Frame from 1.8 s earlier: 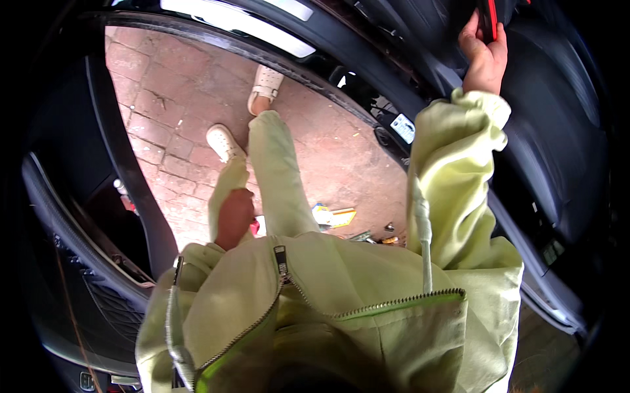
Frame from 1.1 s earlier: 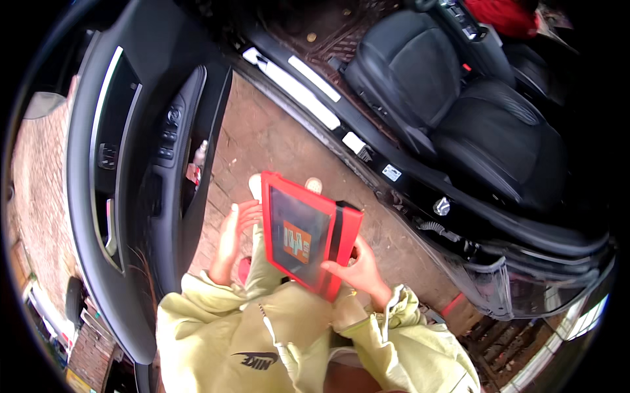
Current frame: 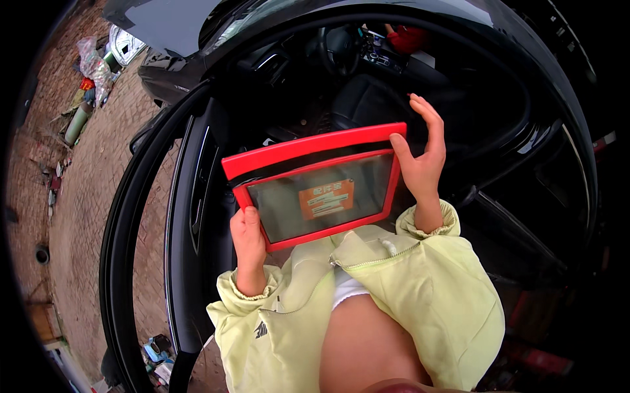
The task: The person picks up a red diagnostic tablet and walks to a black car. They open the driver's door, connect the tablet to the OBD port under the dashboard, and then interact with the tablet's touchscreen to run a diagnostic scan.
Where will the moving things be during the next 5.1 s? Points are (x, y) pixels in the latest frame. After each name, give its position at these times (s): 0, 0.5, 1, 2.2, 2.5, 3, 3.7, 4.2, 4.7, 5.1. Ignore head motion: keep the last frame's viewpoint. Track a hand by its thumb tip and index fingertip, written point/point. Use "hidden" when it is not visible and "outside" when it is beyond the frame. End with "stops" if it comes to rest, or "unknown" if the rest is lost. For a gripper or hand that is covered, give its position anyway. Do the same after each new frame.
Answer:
red diagnostic tablet: (317, 189) (293, 153) (293, 161) (359, 180) (329, 185) (325, 185) (327, 185) (328, 188) (335, 183) (344, 183)
left hand: (249, 204)/(266, 203) (232, 179)/(250, 172) (248, 201)/(264, 194) (294, 197)/(310, 190) (271, 202)/(286, 195) (266, 191)/(284, 189) (270, 199)/(290, 193) (270, 205)/(281, 198) (276, 198)/(295, 192) (287, 197)/(302, 190)
right hand: (392, 134)/(407, 105) (344, 122)/(332, 116) (314, 135)/(315, 107) (403, 150)/(390, 132) (383, 151)/(362, 137) (377, 162)/(364, 148) (352, 232)/(341, 220) (371, 207)/(371, 171) (368, 234)/(357, 219) (393, 165)/(394, 148)

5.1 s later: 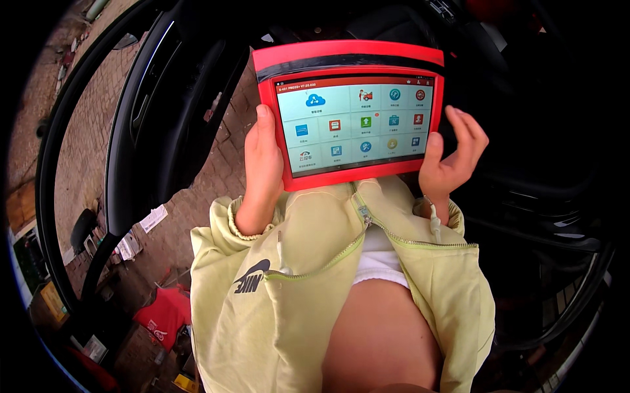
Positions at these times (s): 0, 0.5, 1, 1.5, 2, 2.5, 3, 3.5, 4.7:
red diagnostic tablet: (351, 115) (363, 118) (354, 123) (360, 128) stops
left hand: (260, 105)/(290, 100) (273, 104)/(297, 100) (280, 116)/(295, 110) (291, 125)/(299, 108) (292, 131)/(300, 112) (292, 133)/(303, 118) (301, 135)/(308, 118) (284, 124)/(305, 119) (273, 116)/(302, 107)
right hand: (431, 131)/(447, 110) (429, 120)/(436, 100) (418, 122)/(422, 107) (418, 119)/(431, 107) (456, 124)/(436, 110) stops

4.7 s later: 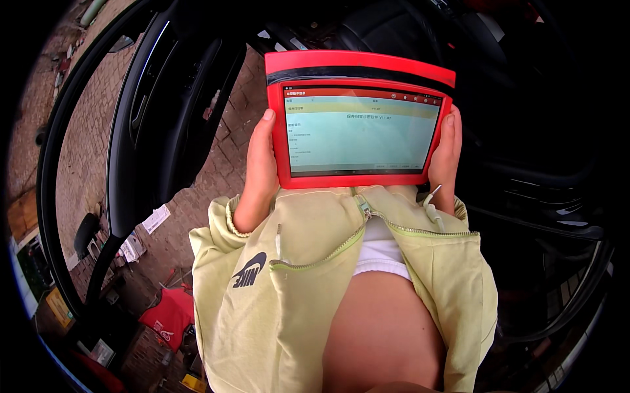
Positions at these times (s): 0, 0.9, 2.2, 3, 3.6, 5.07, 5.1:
left hand: (265, 111)/(295, 102) (245, 111)/(279, 104) (254, 117)/(283, 109) (254, 120)/(277, 107) (258, 121)/(280, 106) (259, 128)/(282, 109) (259, 128)/(283, 109)
right hand: (450, 113)/(435, 102) (432, 160)/(432, 103) (427, 156)/(428, 101) (422, 156)/(426, 101) (422, 156)/(426, 102) (423, 147)/(428, 101) (423, 147)/(428, 101)

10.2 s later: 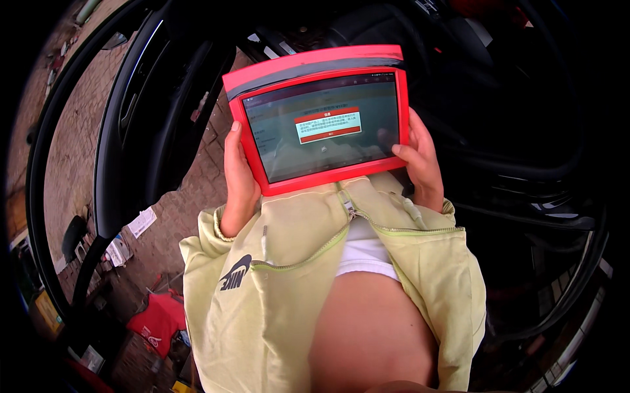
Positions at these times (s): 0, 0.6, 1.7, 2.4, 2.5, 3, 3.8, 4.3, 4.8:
right hand: (396, 148)/(393, 105) (372, 146)/(371, 131) (351, 159)/(348, 150) (420, 121)/(432, 99) (423, 117)/(431, 96) (421, 114)/(412, 95) (427, 115)/(413, 94) (427, 115)/(411, 95) (422, 116)/(408, 98)

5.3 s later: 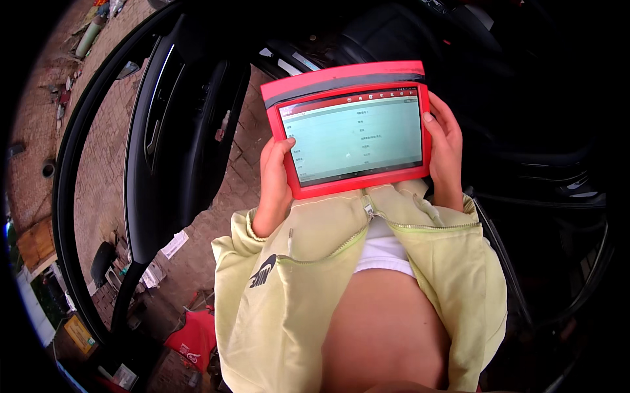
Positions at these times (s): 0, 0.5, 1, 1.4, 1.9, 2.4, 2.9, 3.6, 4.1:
left hand: (286, 139)/(296, 129) (271, 143)/(287, 132) (265, 148)/(282, 134) (271, 141)/(289, 131) (278, 142)/(296, 132) (279, 143)/(295, 134) (278, 145)/(294, 136) (279, 148)/(292, 134) (274, 145)/(288, 132)
right hand: (425, 113)/(425, 93) (396, 134)/(413, 85) (389, 123)/(406, 74) (392, 113)/(411, 78) (394, 106)/(409, 84) (397, 123)/(412, 86) (394, 118)/(410, 87) (388, 113)/(410, 79) (417, 99)/(410, 82)

